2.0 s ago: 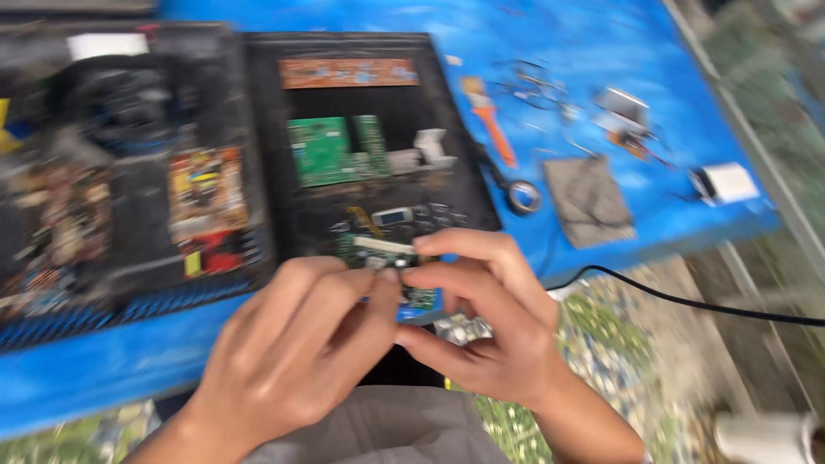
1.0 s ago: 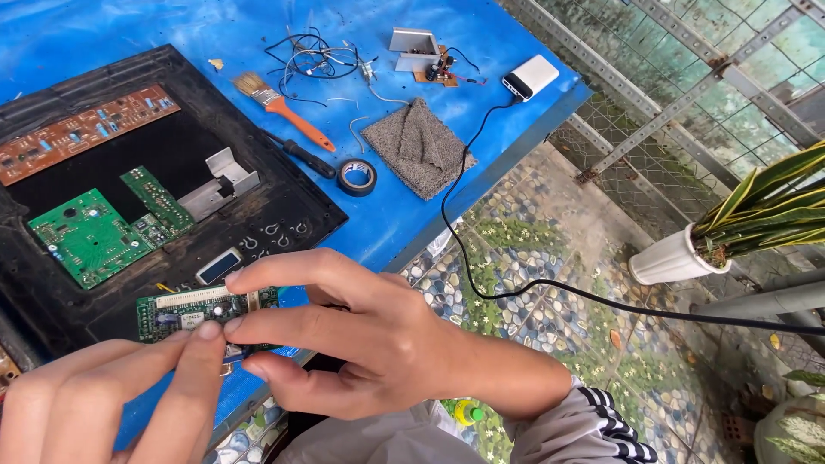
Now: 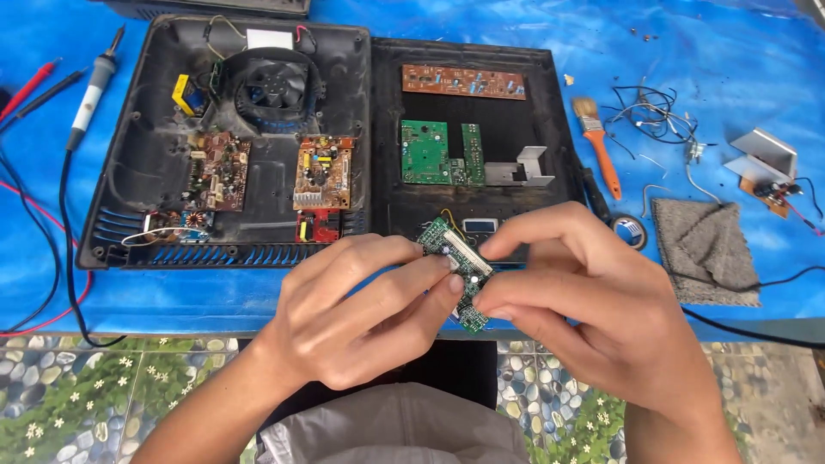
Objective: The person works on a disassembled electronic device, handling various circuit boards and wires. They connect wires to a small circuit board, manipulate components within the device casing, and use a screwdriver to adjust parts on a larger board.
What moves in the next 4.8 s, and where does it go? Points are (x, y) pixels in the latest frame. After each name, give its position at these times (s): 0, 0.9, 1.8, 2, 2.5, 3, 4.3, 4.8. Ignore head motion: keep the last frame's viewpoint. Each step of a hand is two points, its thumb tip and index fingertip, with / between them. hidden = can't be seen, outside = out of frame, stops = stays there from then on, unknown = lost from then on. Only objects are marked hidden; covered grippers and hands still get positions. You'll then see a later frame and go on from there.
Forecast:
small green circuit board with white connectors: (455, 271) (430, 247) (449, 252) (449, 253) (433, 254) (414, 246) (394, 235) (373, 237)
short thin black wire: hidden hidden hidden hidden hidden (483, 288) (441, 290) (417, 306)
left hand: (457, 285)/(441, 295) (412, 254)/(429, 237) (422, 283)/(440, 270) (431, 299)/(445, 273) (416, 310)/(428, 274) (398, 293)/(410, 261) (380, 279)/(402, 265) (369, 279)/(383, 271)
right hand: (503, 298)/(482, 300) (456, 278)/(441, 275) (485, 283)/(473, 282) (481, 288)/(470, 286) (459, 291)/(450, 291) (460, 301)/(494, 250) (460, 293)/(443, 289) (436, 321)/(426, 313)

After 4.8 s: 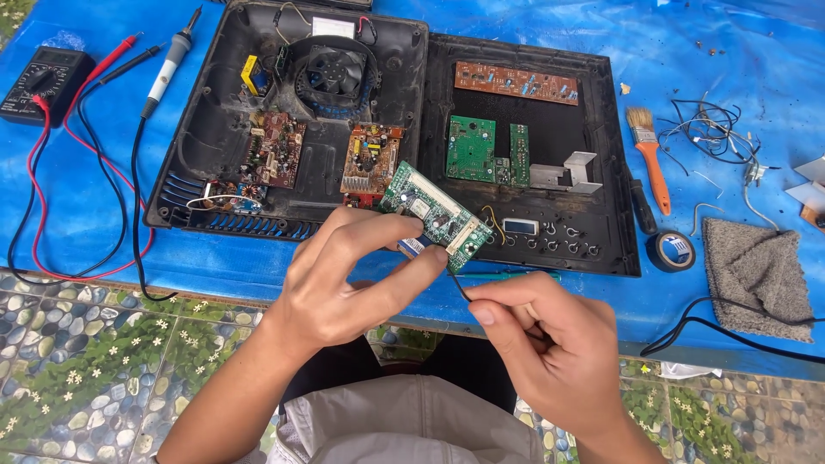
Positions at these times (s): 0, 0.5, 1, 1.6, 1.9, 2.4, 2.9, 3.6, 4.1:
small green circuit board with white connectors: (432, 217) (425, 217) (302, 197) (327, 203) (310, 198) (328, 202) (329, 206) hidden hidden
short thin black wire: (463, 291) (451, 284) (388, 205) (350, 176) (348, 176) (355, 182) stops
left hand: (424, 257)/(439, 250) (396, 237)/(432, 250) (302, 220)/(294, 207) (317, 210)/(310, 201) (260, 192)/(296, 180) (304, 210)/(315, 186) (304, 214)/(322, 178) (342, 215)/(347, 178) (345, 217)/(350, 188)
right hand: (481, 308)/(471, 299) (465, 308)/(458, 296) (432, 205)/(415, 206) (373, 173)/(362, 168) (369, 174)/(359, 169) (386, 175)/(375, 180) (387, 173)/(373, 176) (386, 182)/(378, 182) (379, 188)/(372, 191)

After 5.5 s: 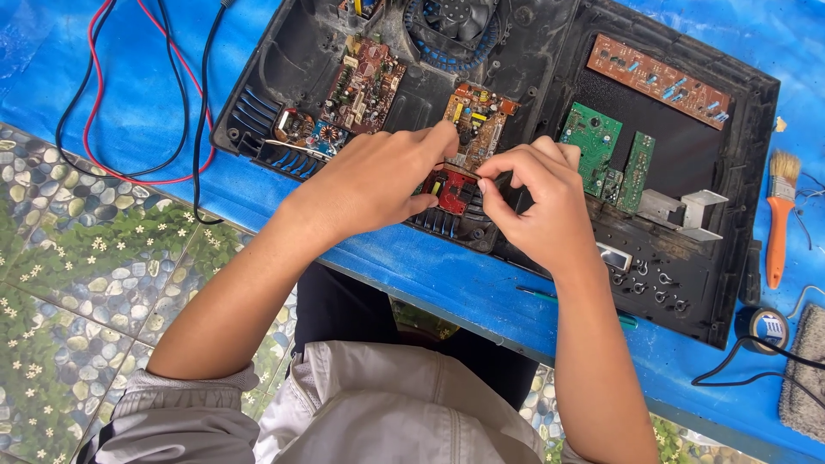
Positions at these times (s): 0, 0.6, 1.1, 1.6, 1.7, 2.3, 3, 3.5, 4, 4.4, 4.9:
small red circuit board: (451, 192) (451, 192) (460, 195) (448, 240) (445, 250) (404, 261) (401, 254) (421, 252) (419, 252) (419, 245) (425, 246)
short thin black wire: (462, 170) (464, 176) (466, 174) (457, 182) (456, 182) (429, 199) stops
left hand: (427, 199)/(442, 159) (435, 199)/(437, 183) (437, 200)/(437, 186) (406, 245)/(415, 250) (406, 260)/(417, 258) (387, 277)/(393, 256) (387, 267)/(401, 255) (396, 267)/(407, 273) (392, 267)/(405, 268) (393, 261)/(403, 263) (400, 263)/(409, 262)
right hand: (487, 178)/(483, 178) (482, 185)/(481, 187) (489, 179)/(479, 183) (481, 190)/(476, 191) (480, 193)/(474, 193) (452, 203)/(441, 187) (445, 205)/(438, 195) (441, 207)/(433, 199) (443, 207)/(434, 200) (441, 211)/(435, 204) (446, 208)/(436, 207)

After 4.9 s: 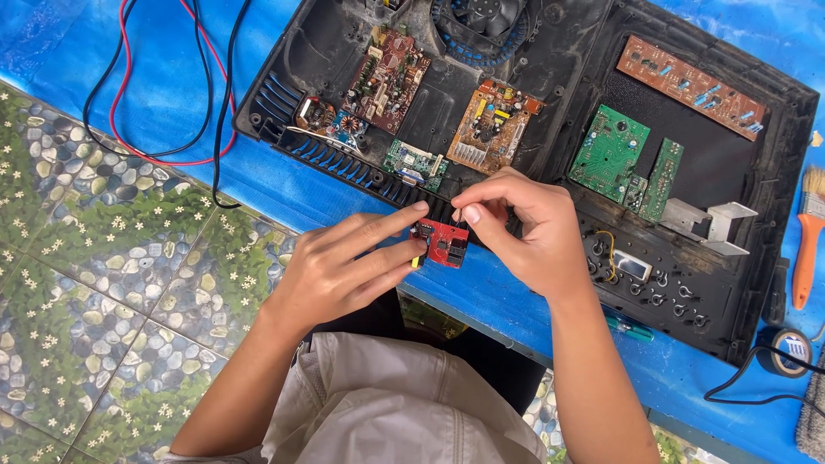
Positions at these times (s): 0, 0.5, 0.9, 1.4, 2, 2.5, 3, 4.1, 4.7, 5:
small red circuit board: (440, 244) (435, 252) (443, 250) (452, 250) (455, 234) (461, 241) (463, 213) (468, 191) stops
short thin black wire: (445, 200) (471, 182) (454, 189) (447, 195) (444, 195) (450, 188) (457, 180) hidden hidden hidden
left hand: (413, 259)/(423, 259) (419, 272)/(426, 259) (434, 273)/(431, 249) (446, 273)/(428, 229) (454, 258)/(432, 221) (455, 271)/(438, 220) (458, 233)/(446, 188) (385, 179)/(418, 185) (412, 168)/(419, 169) (423, 189)/(419, 161)
right hand: (464, 206)/(454, 205) (475, 199)/(473, 166) (460, 211)/(457, 170) (457, 210)/(453, 175) (461, 207)/(454, 199) (467, 206)/(438, 197) (515, 191)/(504, 171) (484, 204)/(489, 187) (481, 202)/(484, 189) (479, 194)/(485, 189)

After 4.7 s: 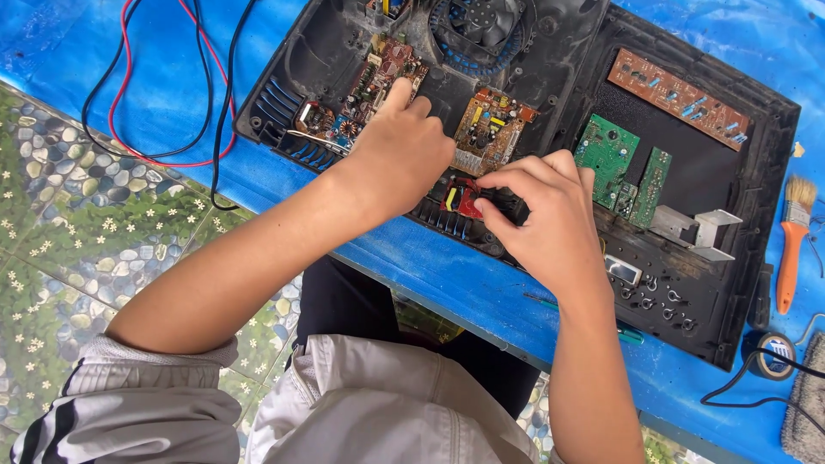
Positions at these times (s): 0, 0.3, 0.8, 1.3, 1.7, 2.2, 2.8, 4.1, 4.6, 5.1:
left hand: (409, 170)/(416, 172) (419, 191)/(416, 163) (413, 189)/(409, 166) (416, 184)/(414, 167) (420, 190)/(420, 167) (410, 165)/(457, 184) (447, 187)/(452, 188) (443, 162)/(423, 179) (451, 178)/(434, 179) (457, 174)/(438, 181)

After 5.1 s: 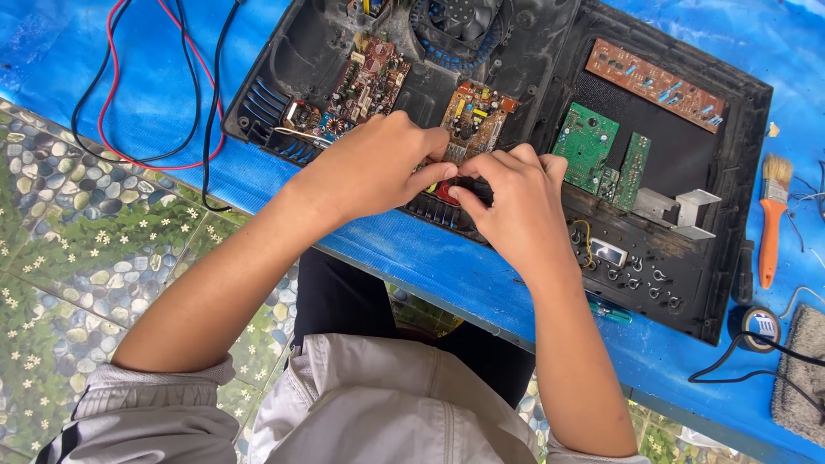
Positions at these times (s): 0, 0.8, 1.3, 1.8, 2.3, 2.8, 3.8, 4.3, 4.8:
left hand: (445, 163)/(426, 171) (386, 154)/(419, 142) (409, 166)/(410, 151) (410, 167)/(408, 151) (393, 150)/(413, 141) (504, 249)/(488, 241) unknown
right hand: (460, 192)/(462, 181) (465, 193)/(458, 180) (460, 191)/(458, 186) (456, 194)/(460, 196) (486, 192)/(474, 166) (764, 245)/(735, 236) outside outside outside

